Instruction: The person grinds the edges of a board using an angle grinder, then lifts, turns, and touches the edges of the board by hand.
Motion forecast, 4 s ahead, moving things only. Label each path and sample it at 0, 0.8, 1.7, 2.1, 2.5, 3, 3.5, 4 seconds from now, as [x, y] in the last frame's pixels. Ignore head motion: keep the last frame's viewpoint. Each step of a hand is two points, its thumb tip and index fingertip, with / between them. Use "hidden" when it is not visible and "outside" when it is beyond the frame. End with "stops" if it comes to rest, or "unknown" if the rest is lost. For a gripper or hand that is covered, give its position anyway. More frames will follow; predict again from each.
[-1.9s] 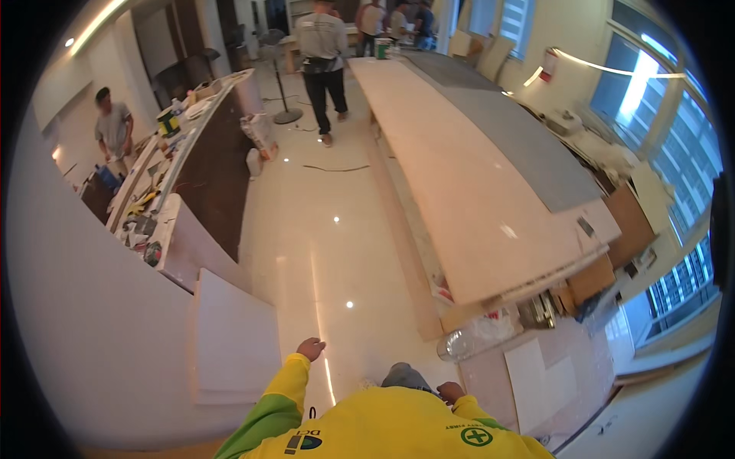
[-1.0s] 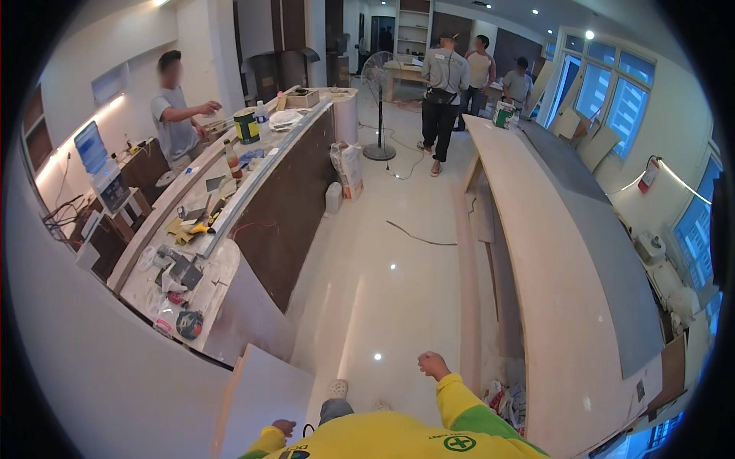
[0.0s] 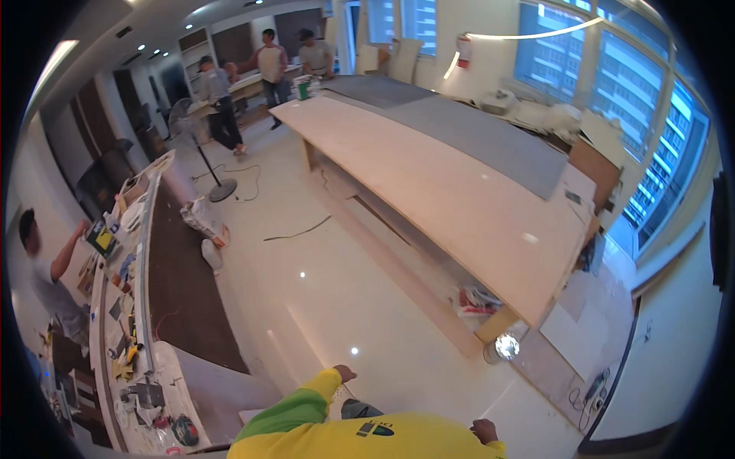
pale L-shaped board: [571, 337] [571, 337] [571, 337] [571, 337] [574, 348] [577, 347] [604, 335] [606, 337]
left hand: [353, 378]/[351, 377] [524, 421]/[519, 422] [583, 384]/[576, 388] [559, 358]/[552, 362] [555, 353]/[550, 354] [556, 346]/[556, 346] [592, 313]/[590, 315] [593, 312]/[590, 314]
right hand: [473, 422]/[471, 422] outside [603, 393]/[599, 401] [587, 383]/[587, 386] [585, 381]/[587, 383] [592, 379]/[588, 381] [625, 370]/[621, 365] [627, 370]/[622, 364]

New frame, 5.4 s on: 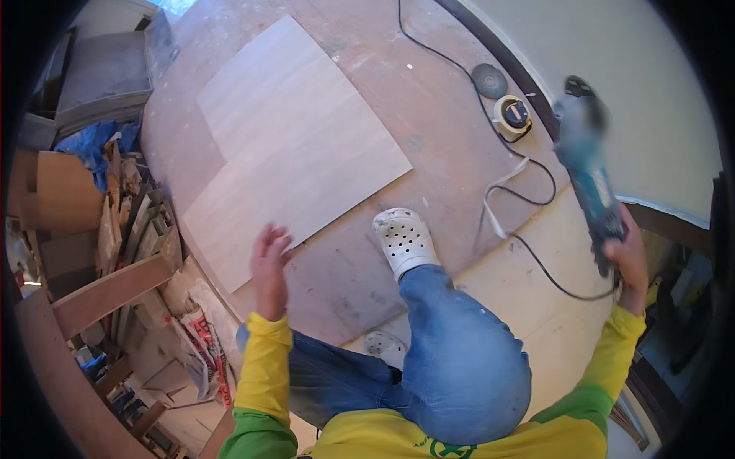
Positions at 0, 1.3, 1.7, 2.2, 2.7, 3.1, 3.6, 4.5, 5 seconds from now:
teal corded angle grinder: [588, 172] [382, 157] [380, 157] [387, 167] [390, 173] [395, 180] [401, 189] [407, 196] [420, 160]
left hand: [278, 236]/[271, 221] [345, 244]/[314, 207] [347, 247]/[315, 209] unknown
right hand: [604, 248]/[599, 206] [394, 199]/[407, 168] [392, 197]/[405, 165] [396, 208]/[411, 176] [400, 214]/[415, 185] [406, 222]/[420, 191] [415, 232]/[429, 195] [418, 239]/[431, 208] [417, 203]/[417, 185]

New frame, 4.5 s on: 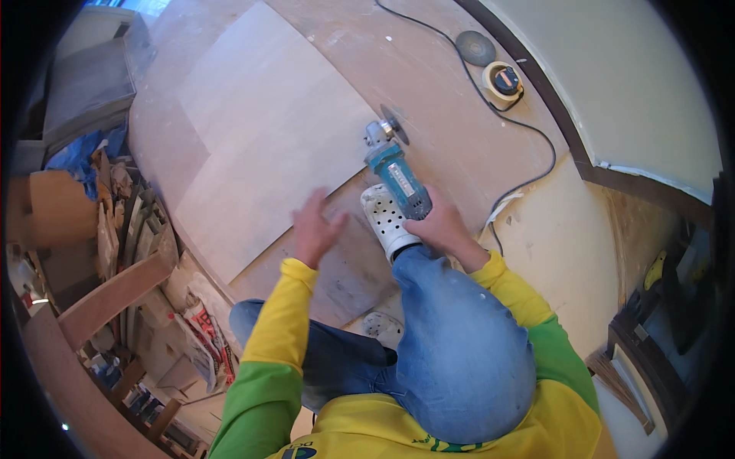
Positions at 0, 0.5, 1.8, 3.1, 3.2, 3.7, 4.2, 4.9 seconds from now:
pale L-shaped board: [266, 143] [266, 143] [256, 145] [190, 106] [193, 102] [199, 95] [195, 97] [212, 97]
teal corded angle grinder: [396, 172] [409, 134] [437, 100] stops
left hand: [352, 217]/[323, 185] [435, 225]/[398, 179] [284, 226]/[288, 228] [139, 227]/[143, 214] [135, 223]/[140, 211] [136, 225]/[141, 215] [141, 226]/[145, 215] [147, 225]/[153, 215]
right hand: [409, 217]/[422, 183] [402, 179]/[403, 160] [372, 145]/[389, 130] [313, 28]/[298, 17] [314, 19]/[298, 12] [315, 23]/[300, 16] [319, 28]/[304, 22] [327, 33]/[315, 24]

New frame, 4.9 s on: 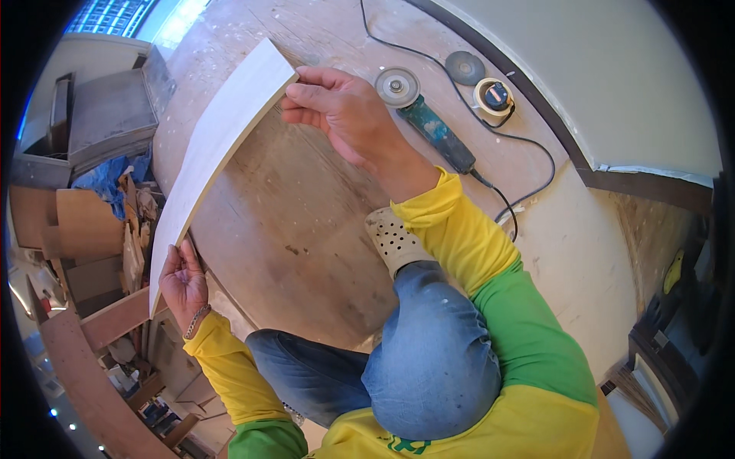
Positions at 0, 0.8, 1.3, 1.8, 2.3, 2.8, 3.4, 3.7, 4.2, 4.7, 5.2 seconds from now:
pale L-shaped board: [218, 138] [277, 169] [277, 168] [277, 168] [277, 168] [277, 168] [276, 170] [276, 170] [276, 171] [277, 171] hidden
teal corded angle grinder: [427, 122] [427, 122] [426, 115] [373, 176] [351, 166] [345, 164] [360, 160] [359, 160] [360, 164] [367, 171] [371, 176]
left hand: [168, 247]/[173, 238] [282, 244]/[288, 242] [288, 239]/[295, 241] [404, 259]/[385, 220] [386, 242]/[361, 222] [384, 232]/[366, 221] [330, 260]/[302, 228] unknown
right hand: [296, 83]/[291, 73] [392, 169]/[386, 158] [440, 148]/[456, 119] [386, 220]/[381, 200] [358, 212]/[370, 178] [355, 206]/[366, 171] [373, 201]/[384, 166] [373, 197]/[382, 163] [375, 203]/[385, 168] [381, 209]/[390, 174] [383, 216]/[392, 182]

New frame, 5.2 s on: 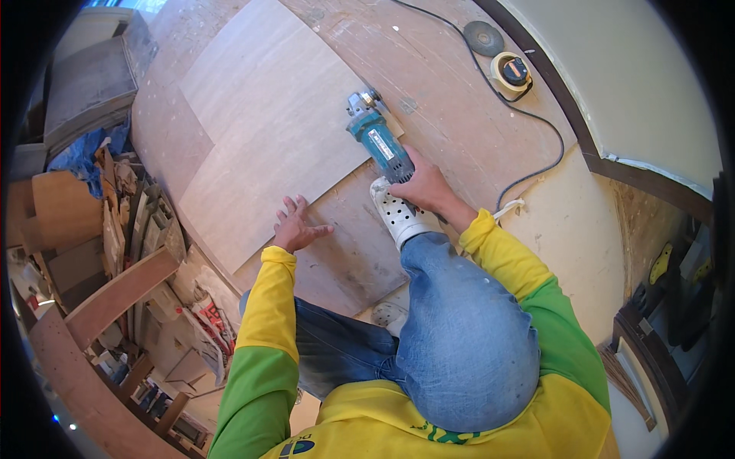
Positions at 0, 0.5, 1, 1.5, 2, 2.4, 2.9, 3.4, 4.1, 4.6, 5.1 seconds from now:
teal corded angle grinder: [380, 140] [384, 146] [386, 150] [391, 155] [394, 158] [397, 163] [413, 159] [414, 123] [416, 45] [449, 94] [449, 94]
right hand: [394, 183]/[402, 147] [399, 190]/[410, 149] [401, 195]/[410, 154] [407, 199]/[418, 160] [411, 203]/[420, 162] [413, 207]/[425, 165] [424, 207]/[431, 171] [426, 148]/[420, 152] [444, 119]/[456, 88] [420, 127]/[434, 100] [387, 127]/[396, 119]

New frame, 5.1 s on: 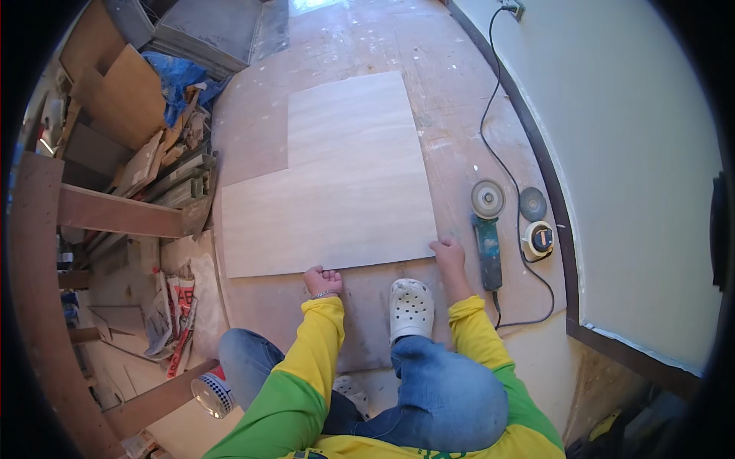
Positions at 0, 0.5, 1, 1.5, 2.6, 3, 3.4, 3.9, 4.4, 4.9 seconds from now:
pale L-shaped board: [342, 189] [337, 190] [312, 138] [299, 126] [305, 129] [307, 129] [312, 132] [317, 133] [334, 187] [336, 191]
left hand: [320, 263]/[318, 268] [296, 255]/[299, 259] [218, 196]/[225, 194] [211, 183]/[217, 178] [213, 182]/[220, 178] [216, 185]/[221, 180] [217, 187]/[222, 186] [222, 192]/[227, 191] [291, 256]/[292, 259] [319, 267]/[319, 265]
right hand: [431, 240]/[439, 236] [456, 234]/[458, 224] [466, 182]/[478, 156] [470, 169]/[480, 143] [470, 171]/[479, 145] [471, 170]/[480, 145] [467, 175]/[476, 148] [469, 182]/[480, 156] [452, 253]/[457, 234] [468, 255]/[481, 245]

